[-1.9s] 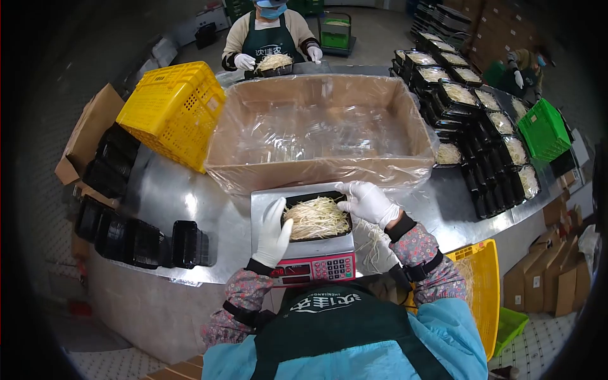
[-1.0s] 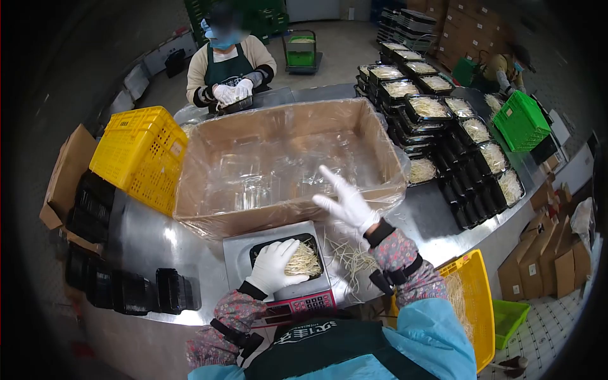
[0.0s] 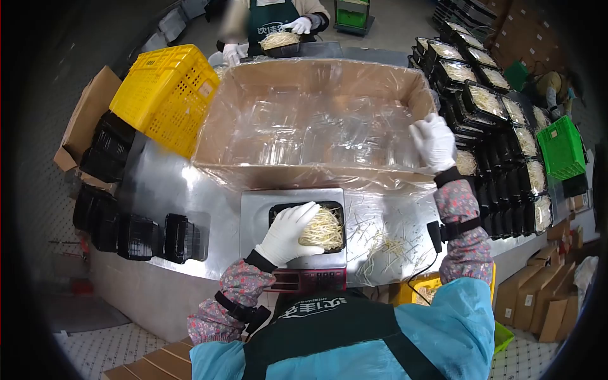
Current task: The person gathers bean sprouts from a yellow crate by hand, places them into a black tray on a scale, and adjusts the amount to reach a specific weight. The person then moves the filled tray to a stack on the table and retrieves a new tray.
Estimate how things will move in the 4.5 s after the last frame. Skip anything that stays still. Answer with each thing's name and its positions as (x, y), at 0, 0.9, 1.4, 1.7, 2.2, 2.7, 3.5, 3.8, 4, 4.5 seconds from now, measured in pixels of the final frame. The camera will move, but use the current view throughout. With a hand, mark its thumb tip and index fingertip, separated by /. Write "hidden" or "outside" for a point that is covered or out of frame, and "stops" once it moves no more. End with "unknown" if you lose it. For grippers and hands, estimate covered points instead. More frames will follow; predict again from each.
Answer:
black tray filled with bean sprouts: (307, 228) (307, 228) (308, 227) (305, 231) (295, 231) (309, 234) (470, 158) stops
clear plastic lid: (407, 147) (307, 227) (309, 225) (305, 229) (295, 230) (309, 232) (471, 157) stops
left hand: (318, 250)/(317, 208) (270, 216)/(268, 207) (272, 215)/(272, 210) (277, 251)/(277, 250) (293, 244)/(314, 258) (294, 244)/(309, 258) (262, 239)/(271, 238) (210, 250)/(194, 240) (190, 246)/(167, 240) (175, 239)/(173, 243)
right hand: (416, 127)/(418, 126) (335, 211)/(342, 201) (338, 207)/(342, 210) (340, 242)/(347, 240) (282, 215)/(295, 200) (308, 214)/(320, 211) (472, 166)/(473, 167) (475, 172)/(471, 171) (473, 184)/(470, 181) (317, 259)/(324, 235)

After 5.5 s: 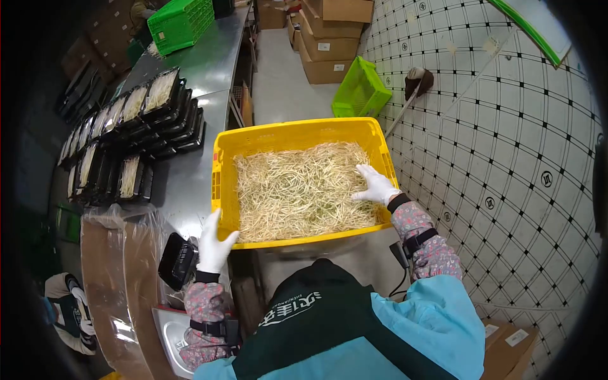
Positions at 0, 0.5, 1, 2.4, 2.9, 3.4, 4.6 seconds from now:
bunch of bean sprouts: hidden (339, 207) (338, 208) (329, 174) (286, 166) (286, 166) (301, 178)
left hand: (235, 235)/(218, 210) (336, 224)/(326, 194) (337, 231)/(329, 203) (321, 195)/(314, 177) (283, 227)/(282, 197) (280, 198)/(270, 176) (272, 217)/(281, 197)
right hand: (351, 198)/(357, 167) (356, 223)/(343, 191) (353, 218)/(342, 193) (343, 187)/(327, 167) (320, 220)/(300, 196) (293, 196)/(281, 172) (331, 201)/(313, 181)

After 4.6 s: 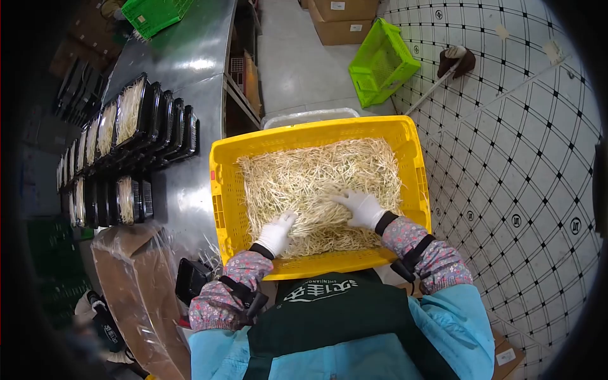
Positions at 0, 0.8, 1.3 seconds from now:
bunch of bean sprouts: (318, 215) (296, 205) (297, 184)
left hand: (285, 238)/(295, 215) (285, 247)/(289, 215) (295, 211)/(278, 164)
right hand: (353, 222)/(332, 198) (315, 209)/(297, 171) (321, 212)/(308, 166)

